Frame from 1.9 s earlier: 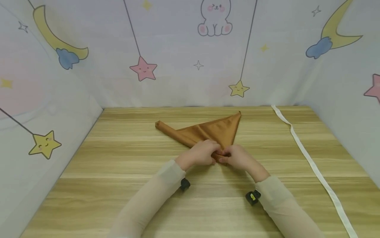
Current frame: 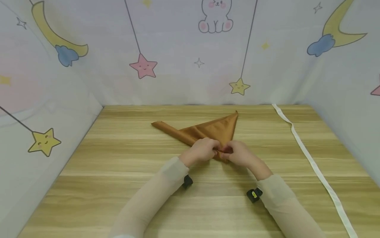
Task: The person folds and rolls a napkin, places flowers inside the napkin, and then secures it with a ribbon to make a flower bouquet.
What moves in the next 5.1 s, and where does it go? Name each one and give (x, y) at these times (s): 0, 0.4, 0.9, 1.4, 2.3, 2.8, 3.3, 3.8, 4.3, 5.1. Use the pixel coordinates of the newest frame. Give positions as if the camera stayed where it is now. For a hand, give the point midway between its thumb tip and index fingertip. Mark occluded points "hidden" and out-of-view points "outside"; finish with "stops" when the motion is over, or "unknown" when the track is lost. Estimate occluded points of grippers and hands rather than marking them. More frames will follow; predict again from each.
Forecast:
brown satin napkin: (205, 133) (205, 132) (204, 134) (204, 134) (200, 139) (201, 139) (201, 141) stops
left hand: (215, 151) (216, 151) (213, 153) (213, 152) (198, 148) (194, 146) (189, 144) stops

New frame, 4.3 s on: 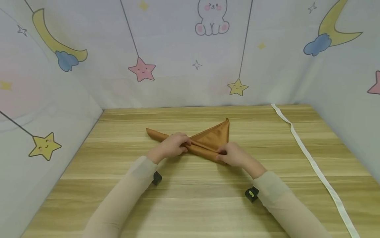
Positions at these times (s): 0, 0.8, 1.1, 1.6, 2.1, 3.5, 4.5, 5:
left hand: (187, 146) (188, 145) (190, 147) (190, 145) (191, 146) (193, 145) (195, 146) (195, 148)

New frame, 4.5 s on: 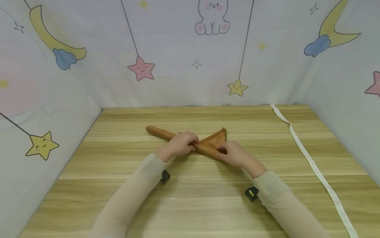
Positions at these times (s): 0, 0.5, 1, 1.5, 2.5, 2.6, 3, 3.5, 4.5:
left hand: (194, 146) (194, 148) (194, 150) (196, 148) (200, 148) (201, 150) (202, 153) (203, 151) (207, 149)

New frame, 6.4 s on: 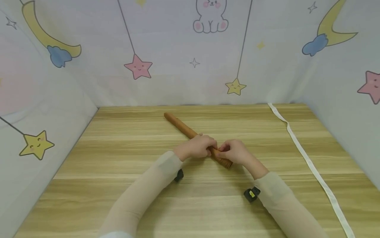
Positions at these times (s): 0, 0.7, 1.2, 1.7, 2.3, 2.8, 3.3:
brown satin napkin: (198, 139) (199, 139) (200, 142) (202, 145) (203, 151) stops
left hand: (209, 151) (210, 150) (205, 146) (206, 156) (204, 165) (204, 168) (204, 169)
right hand: (214, 153) (214, 156) (212, 158) (209, 162) (206, 171) (206, 174) (223, 157)

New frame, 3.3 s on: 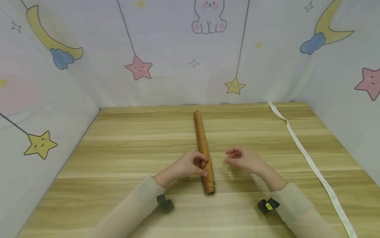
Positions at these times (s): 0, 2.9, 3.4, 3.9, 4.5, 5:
brown satin napkin: (204, 150) (210, 159) stops
white ribbon: (309, 159) hidden hidden (292, 157) (279, 158) (265, 160)
left hand: (204, 167) (208, 177) (209, 177) (209, 178) (209, 177) (210, 174)

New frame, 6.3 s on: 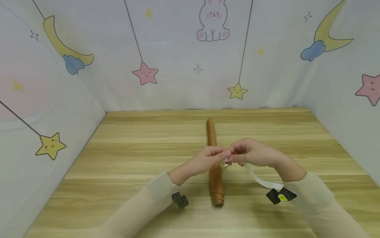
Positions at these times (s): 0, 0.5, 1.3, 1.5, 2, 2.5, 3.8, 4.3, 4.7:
white ribbon: (248, 167) (246, 166) (246, 162) (244, 160) (240, 152) (239, 146) (236, 136) stops
left hand: (227, 155) (224, 160) (217, 158) (214, 156) (200, 147) (188, 141) (172, 134) (172, 132) (168, 129)
right hand: (225, 159) (225, 160) (228, 160) (229, 160) (237, 155) (246, 150) (255, 141) (256, 139) (256, 138)

